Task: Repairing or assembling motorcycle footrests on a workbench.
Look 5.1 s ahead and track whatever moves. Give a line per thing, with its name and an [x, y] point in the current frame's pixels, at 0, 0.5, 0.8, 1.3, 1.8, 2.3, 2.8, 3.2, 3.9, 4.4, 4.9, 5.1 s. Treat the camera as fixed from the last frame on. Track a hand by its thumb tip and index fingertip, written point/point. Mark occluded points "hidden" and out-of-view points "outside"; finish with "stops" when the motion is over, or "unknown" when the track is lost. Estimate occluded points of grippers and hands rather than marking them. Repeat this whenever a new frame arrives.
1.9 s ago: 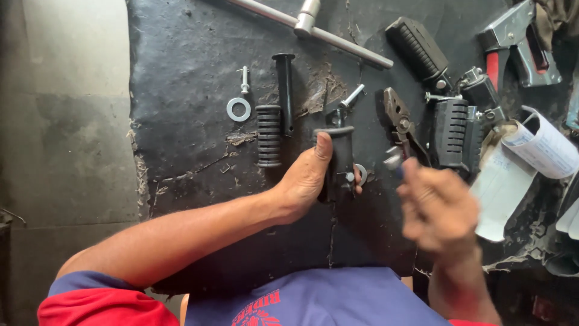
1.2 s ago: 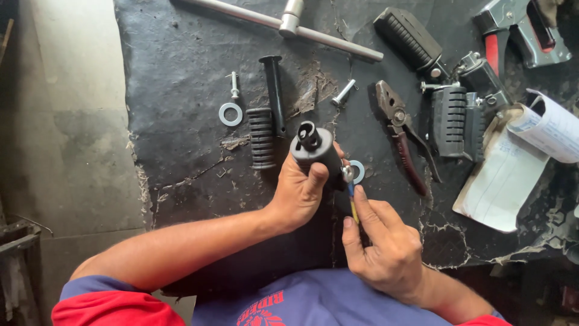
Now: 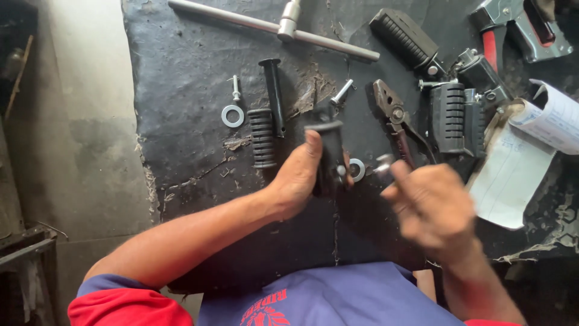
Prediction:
black rubber footrest with metal bracket and bolt: [327, 154] [320, 147] [329, 154] [327, 144] [317, 149] [327, 154] [329, 152] [333, 156] [332, 157] [329, 150] [337, 155] [322, 140]
small open-end wrench with blue and yellow tape: [398, 176] [357, 198] [369, 180] [425, 159] [381, 178] [383, 175] [382, 175] [383, 173] [382, 175] [386, 172] [398, 183] [394, 173]
left hand: [312, 136]/[344, 164] [302, 139]/[335, 150] [317, 133]/[345, 164] [342, 146]/[342, 141] [329, 178]/[327, 131] [334, 179]/[330, 133] [335, 176]/[329, 130] [338, 179]/[333, 137] [338, 179]/[333, 140] [334, 178]/[339, 138] [329, 178]/[344, 159] [323, 168]/[335, 139]
right hand: [393, 181]/[396, 158] [353, 206]/[358, 178] [383, 197]/[371, 167] [422, 165]/[428, 149] [386, 186]/[385, 168] [392, 183]/[384, 172] [387, 185]/[378, 171] [394, 181]/[373, 173] [393, 182]/[377, 174] [409, 191]/[393, 169] [407, 181]/[395, 175] [399, 189]/[402, 172]

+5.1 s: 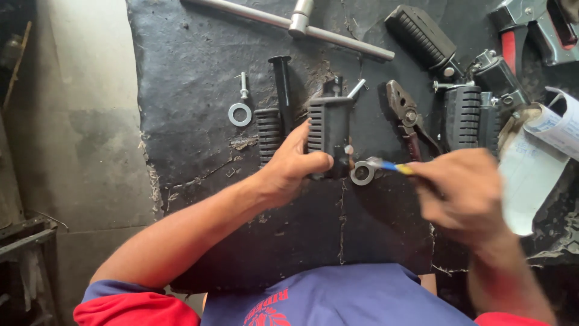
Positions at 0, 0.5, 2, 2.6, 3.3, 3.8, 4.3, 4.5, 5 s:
black rubber footrest with metal bracket and bolt: [329, 134] [330, 136] [331, 137] [340, 144] [342, 156] [328, 139] [328, 144] [330, 143] [341, 160]
small open-end wrench with blue and yellow tape: [404, 169] [372, 195] [396, 184] [380, 173] [415, 143] [372, 185] [372, 196] [381, 189] [410, 141]
left hand: [329, 163]/[343, 133] [343, 170]/[350, 130] [332, 166]/[346, 139] [333, 169]/[352, 145] [330, 178]/[358, 153] [344, 174]/[348, 129] [347, 179]/[344, 127] [344, 177]/[349, 140] [330, 180]/[357, 159]
right hand: [410, 186]/[413, 168] [369, 174]/[382, 168] [382, 180]/[395, 165] [369, 172]/[370, 154] [408, 141]/[402, 124] [367, 179]/[371, 162] [357, 196]/[370, 161] [370, 193]/[371, 161] [424, 156]/[402, 126]

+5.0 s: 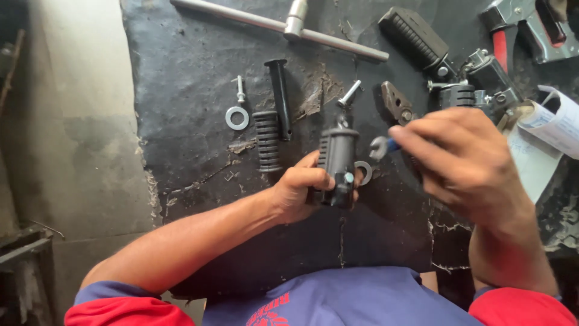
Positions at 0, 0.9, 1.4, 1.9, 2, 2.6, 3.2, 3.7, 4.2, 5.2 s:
black rubber footrest with metal bracket and bolt: [337, 164] [330, 152] [326, 150] [330, 159] [330, 157] [325, 154] [329, 162] [330, 168] [324, 152] [332, 148]
small open-end wrench with blue and yellow tape: [406, 143] [367, 206] [365, 202] [397, 123] [421, 119] [375, 180] [365, 170] [370, 109] [370, 200] [385, 173]
left hand: [327, 184]/[354, 163] [332, 181]/[349, 154] [337, 179]/[350, 156] [321, 175]/[348, 157] [323, 178]/[345, 155] [318, 175]/[344, 146] [315, 177]/[346, 158] [314, 182]/[346, 160] [327, 180]/[345, 164] [334, 173]/[351, 157]
right hand: [420, 158]/[398, 129] [357, 203]/[363, 184] [356, 198]/[362, 179] [378, 132]/[365, 131] [407, 120]/[398, 113] [366, 186]/[356, 162] [365, 180]/[346, 162] [384, 129]/[357, 118] [356, 200]/[361, 176] [378, 176]/[378, 149]

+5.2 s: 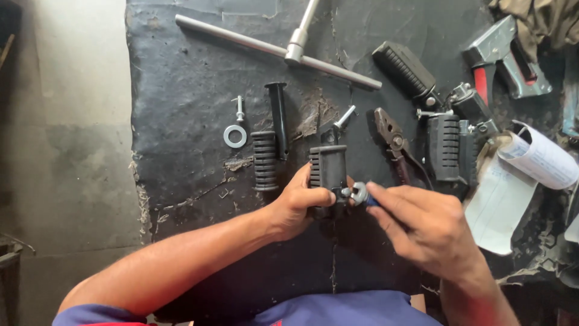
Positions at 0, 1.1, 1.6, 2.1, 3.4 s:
black rubber footrest with metal bracket and bolt: [328, 176] [328, 188] [326, 176] [319, 172] [323, 172]
small open-end wrench with blue and yellow tape: [380, 205] [399, 148] [372, 228] [362, 219] [376, 216]
left hand: [330, 201]/[347, 185] [323, 206]/[347, 186] [329, 204]/[345, 187] [333, 199]/[336, 170] [338, 197]/[336, 167]
right hand: [373, 206]/[374, 181] [379, 163]/[366, 157] [358, 228]/[364, 203] [355, 218]/[358, 197] [366, 215]/[368, 194]

